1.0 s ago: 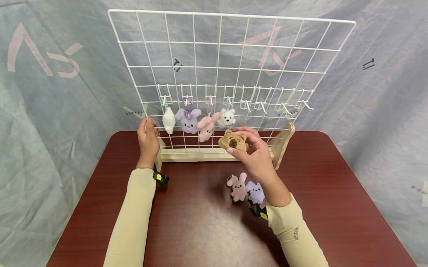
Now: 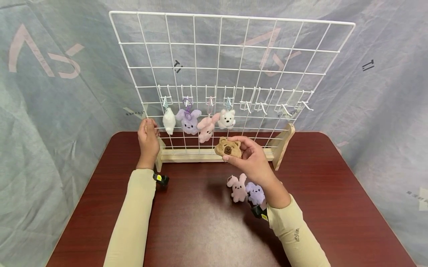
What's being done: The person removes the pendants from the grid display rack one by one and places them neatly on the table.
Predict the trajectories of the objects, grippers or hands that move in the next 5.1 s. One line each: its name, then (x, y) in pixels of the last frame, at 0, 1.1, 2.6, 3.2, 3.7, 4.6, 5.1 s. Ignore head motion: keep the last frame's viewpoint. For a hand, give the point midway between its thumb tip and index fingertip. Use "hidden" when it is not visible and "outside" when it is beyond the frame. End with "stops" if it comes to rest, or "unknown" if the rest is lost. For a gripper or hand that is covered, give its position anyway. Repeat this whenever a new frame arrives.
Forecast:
brown bear plush pendant: (227, 148) (223, 161) (219, 178) (218, 183) (218, 185) (220, 186) (221, 187)
right hand: (227, 149) (221, 163) (218, 180) (218, 187) (218, 188) (220, 188) (223, 190)

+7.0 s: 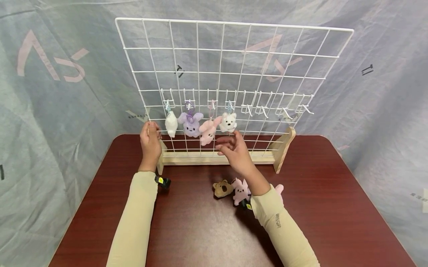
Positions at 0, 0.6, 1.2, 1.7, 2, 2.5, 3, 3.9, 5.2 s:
white bear plush pendant: (228, 122) (228, 125) (227, 125) (229, 126) (230, 128) (232, 129) (233, 129) (222, 144) (219, 151)
right hand: (223, 138) (225, 130) (225, 130) (228, 131) (229, 133) (230, 133) (231, 133) (220, 148) (219, 150)

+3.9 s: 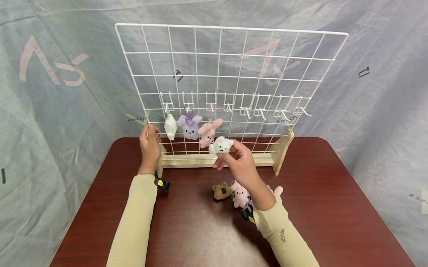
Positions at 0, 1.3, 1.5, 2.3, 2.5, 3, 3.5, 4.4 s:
white bear plush pendant: (221, 146) (218, 154) (217, 154) (214, 162) (213, 162) (211, 163) (208, 169) (205, 177)
right hand: (219, 150) (218, 152) (215, 159) (213, 162) (213, 158) (211, 159) (207, 165) (205, 174)

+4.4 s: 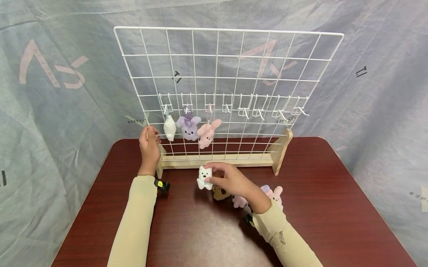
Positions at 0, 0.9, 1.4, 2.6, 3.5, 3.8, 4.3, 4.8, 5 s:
white bear plush pendant: (205, 177) (205, 185) (205, 189) (207, 194) stops
right hand: (204, 175) (206, 180) (206, 184) (208, 188) (208, 187) (203, 177) (204, 152) (203, 144) (204, 143)

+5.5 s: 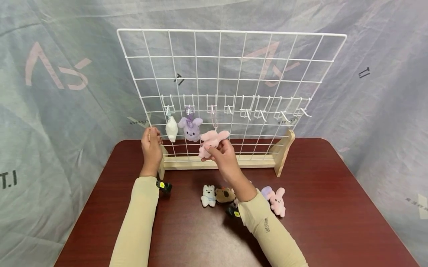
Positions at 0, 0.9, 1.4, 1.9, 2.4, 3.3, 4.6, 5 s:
pink bunny plush pendant: (211, 144) (213, 150) (214, 152) (211, 154) (205, 157) (205, 161) (203, 165) (202, 166)
right hand: (207, 143) (206, 141) (207, 142) (203, 145) (197, 160) (198, 163) (194, 168) (196, 166)

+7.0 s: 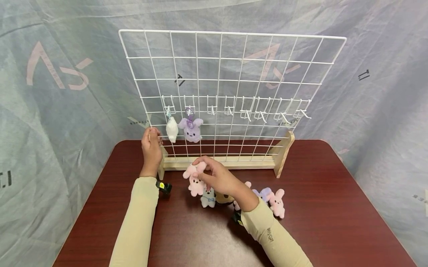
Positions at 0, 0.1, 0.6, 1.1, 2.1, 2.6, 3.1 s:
pink bunny plush pendant: (195, 180) (196, 182) (196, 185) (195, 188) (194, 192) (196, 194) (196, 196)
right hand: (193, 171) (193, 172) (194, 178) (196, 180) (196, 185) (198, 187) (199, 188)

